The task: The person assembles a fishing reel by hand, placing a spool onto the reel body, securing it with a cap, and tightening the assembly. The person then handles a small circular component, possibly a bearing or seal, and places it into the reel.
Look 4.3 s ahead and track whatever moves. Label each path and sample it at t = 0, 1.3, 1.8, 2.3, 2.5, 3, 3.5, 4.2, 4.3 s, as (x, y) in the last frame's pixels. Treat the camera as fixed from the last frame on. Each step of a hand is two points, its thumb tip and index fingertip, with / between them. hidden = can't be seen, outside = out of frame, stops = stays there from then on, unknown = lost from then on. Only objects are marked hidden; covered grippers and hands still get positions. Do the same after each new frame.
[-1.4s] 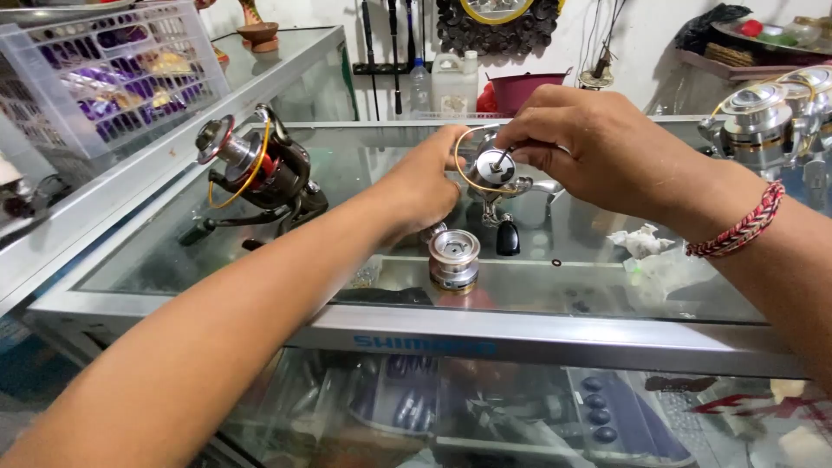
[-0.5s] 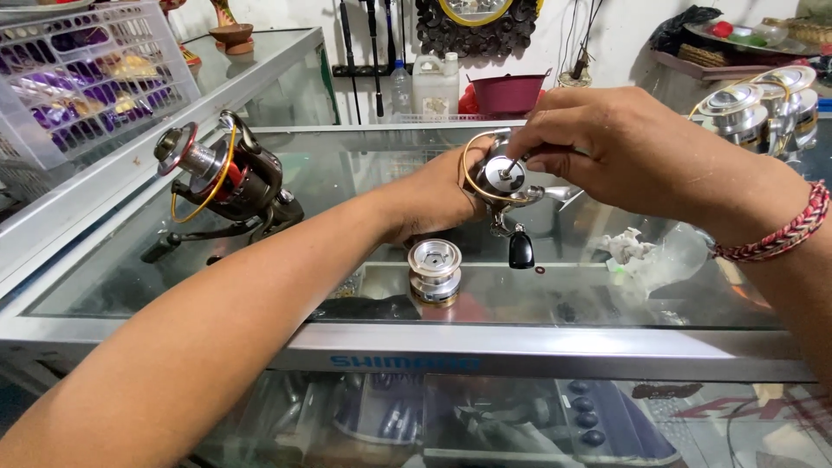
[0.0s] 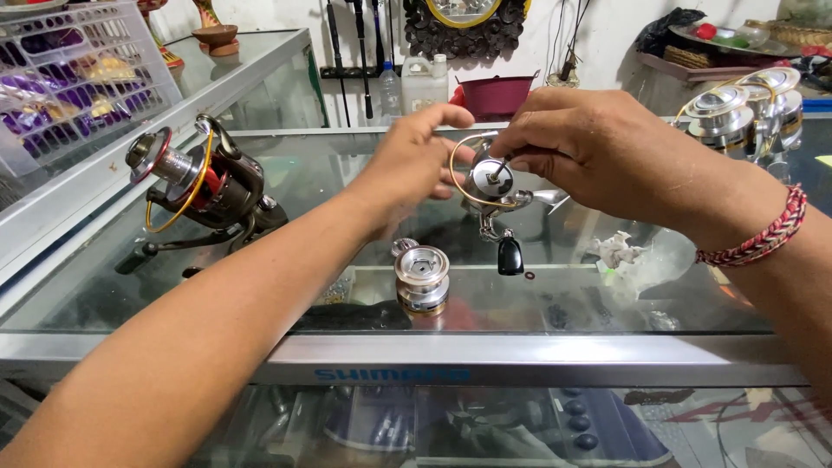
silver and gold reel spool: (421, 278) (421, 278) (413, 282) (443, 243) (510, 145) (500, 172) (498, 173) stops
left hand: (439, 148)/(475, 124) (467, 138)/(497, 154) (478, 136)/(478, 165) (485, 144)/(489, 171) (479, 126)/(503, 163) (475, 125)/(504, 158) stops
right hand: (514, 156)/(493, 157) (535, 190)/(524, 180) (420, 315)/(391, 267) (436, 260)/(401, 212) (502, 166)/(478, 110) (515, 193)/(469, 152) (512, 198)/(472, 151) (506, 176)/(476, 140) (501, 170)/(483, 139)

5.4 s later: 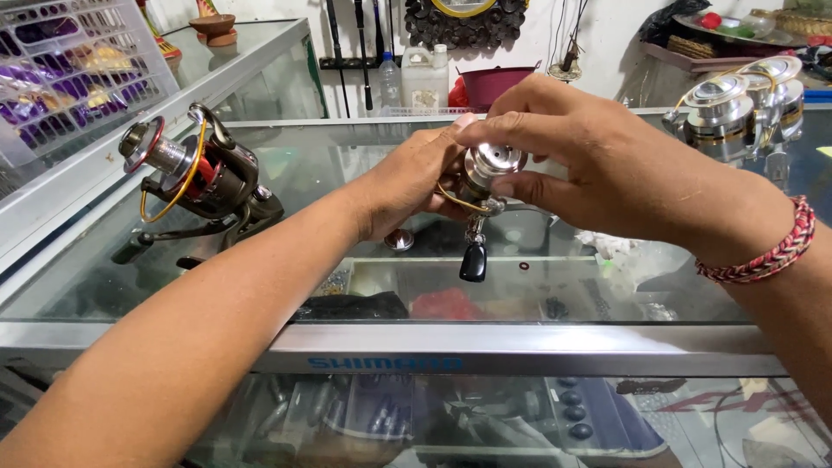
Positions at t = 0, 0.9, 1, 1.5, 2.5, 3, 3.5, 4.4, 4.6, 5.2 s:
silver spinning reel body with gold bail: (477, 194) (461, 190) (460, 189) (461, 194) (470, 196) stops
silver and gold reel spool: (493, 164) (572, 223) (573, 227) (573, 227) (573, 227) (573, 227) (573, 227) (573, 227) (573, 227) (590, 200)
small dark red washer: (524, 265) (524, 265) (524, 265) (523, 268) (482, 167) (483, 168) (482, 175) hidden hidden hidden
left hand: (473, 110)/(503, 152) (467, 106)/(480, 158) (465, 104)/(475, 159) (467, 107)/(481, 162) (470, 105)/(486, 163) (470, 103)/(489, 164) (470, 103)/(494, 168) stops
right hand: (504, 190)/(458, 137) (567, 223)/(553, 189) (568, 191)/(567, 191) (530, 264)/(561, 282) (487, 166)/(485, 169) (484, 153)/(479, 158) (491, 163)/(483, 164) (573, 120)/(558, 115) (558, 131)/(543, 126) (581, 212)/(560, 197)

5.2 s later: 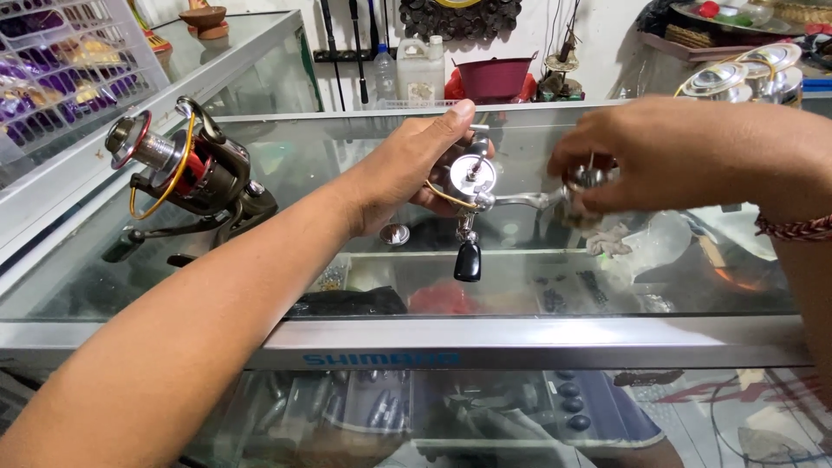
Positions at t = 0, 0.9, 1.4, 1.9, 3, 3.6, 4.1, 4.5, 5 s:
silver spinning reel body with gold bail: (471, 187) (473, 195) (473, 195) (473, 195) (477, 197) stops
silver and gold reel spool: (588, 189) (486, 165) (484, 163) (485, 166) (489, 172) (489, 173) (498, 171) (493, 172) (488, 176)
round drag knob cap: (395, 234) (395, 234) (395, 234) (395, 234) (395, 234) (389, 224) (486, 150) (503, 151) (500, 159)
left hand: (471, 101)/(492, 159) (464, 93)/(499, 162) (461, 91)/(496, 174) (462, 91)/(500, 174) (416, 88)/(390, 130) (397, 241)/(398, 236) (495, 170)/(507, 121) (493, 162)/(512, 78) (500, 246)/(504, 119)
right hand: (579, 202)/(557, 187) (502, 192)/(458, 145) (524, 125)/(487, 106) (556, 131)/(471, 129) (552, 147)/(461, 142) (553, 126)/(507, 103) (498, 192)/(483, 130) (495, 176)/(484, 132) (509, 185)/(492, 148)

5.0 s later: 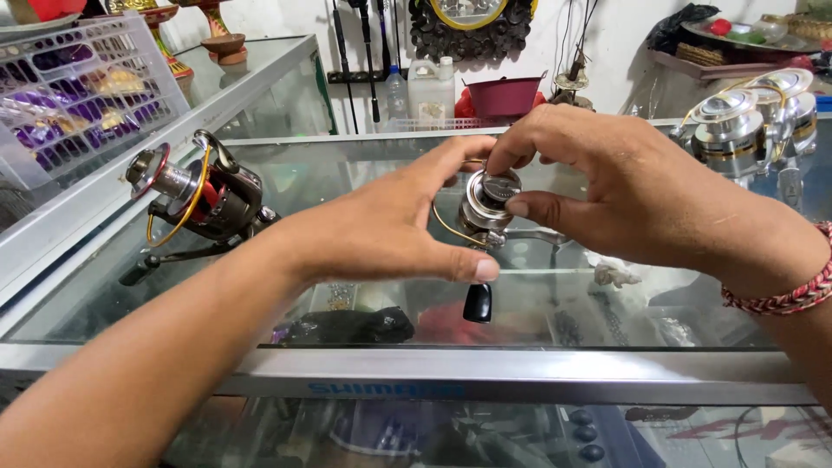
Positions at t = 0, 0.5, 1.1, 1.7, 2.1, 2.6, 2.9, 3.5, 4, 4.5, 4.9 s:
left hand: (500, 276)/(505, 146) (503, 261)/(514, 150) (504, 256)/(504, 146) (504, 260)/(514, 156) (504, 266)/(521, 167) (505, 264)/(515, 180) (508, 260)/(517, 183) (508, 261)/(525, 171) (509, 261)/(524, 172) (506, 264)/(525, 156) (509, 262)/(526, 171)
right hand: (511, 210)/(493, 175) (515, 204)/(478, 171) (521, 199)/(481, 168) (527, 195)/(481, 186) (532, 200)/(489, 180) (578, 172)/(529, 205) (561, 181)/(516, 205) (545, 197)/(515, 192) (522, 203)/(485, 180) (529, 198)/(499, 182) (524, 199)/(488, 176)

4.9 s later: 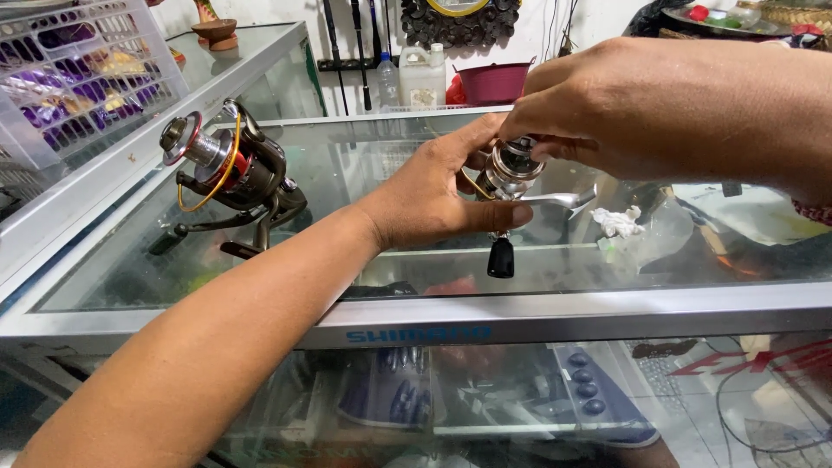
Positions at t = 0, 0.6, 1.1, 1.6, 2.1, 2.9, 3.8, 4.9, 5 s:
left hand: (532, 214)/(542, 134) (529, 215)/(541, 139) (529, 214)/(542, 135) (531, 215)/(541, 130) (520, 224)/(531, 154) (500, 233)/(539, 187) (525, 231)/(526, 200) (525, 231)/(529, 197) (525, 228)/(523, 202)
right hand: (537, 162)/(502, 143) (569, 141)/(550, 159) (539, 165)/(540, 162) (522, 164)/(531, 142) (542, 175)/(519, 151) (554, 166)/(520, 153) (562, 152)/(538, 159) (549, 156)/(552, 157) (548, 160)/(552, 160)

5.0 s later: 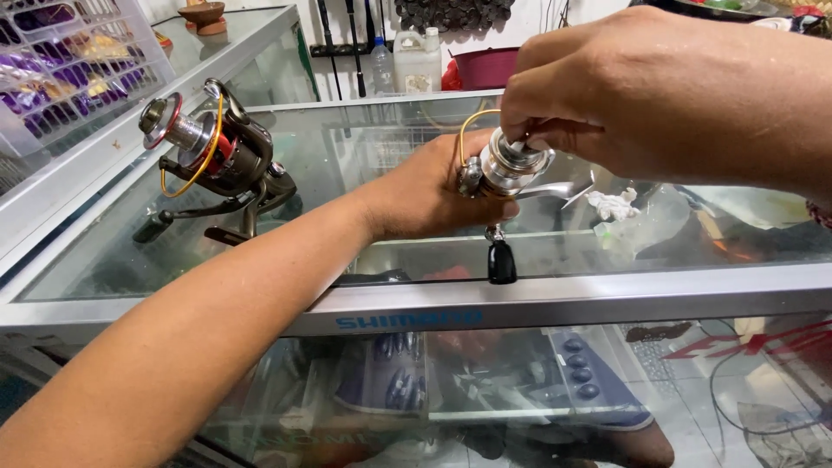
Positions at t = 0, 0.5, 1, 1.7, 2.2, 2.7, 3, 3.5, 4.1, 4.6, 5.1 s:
silver spinning reel body with gold bail: (495, 178) (512, 222) outside outside outside outside outside outside outside outside outside
silver and gold reel spool: (515, 160) (541, 192) outside outside outside outside outside outside outside outside outside
round drag knob cap: (524, 146) hidden hidden outside outside outside outside outside outside outside outside
left hand: (519, 211)/(516, 185) (539, 273)/(533, 231) outside/(626, 446) outside outside/(501, 458) outside/(480, 442) outside/(517, 456) outside/(488, 431) outside/(505, 435) outside/(519, 455) outside

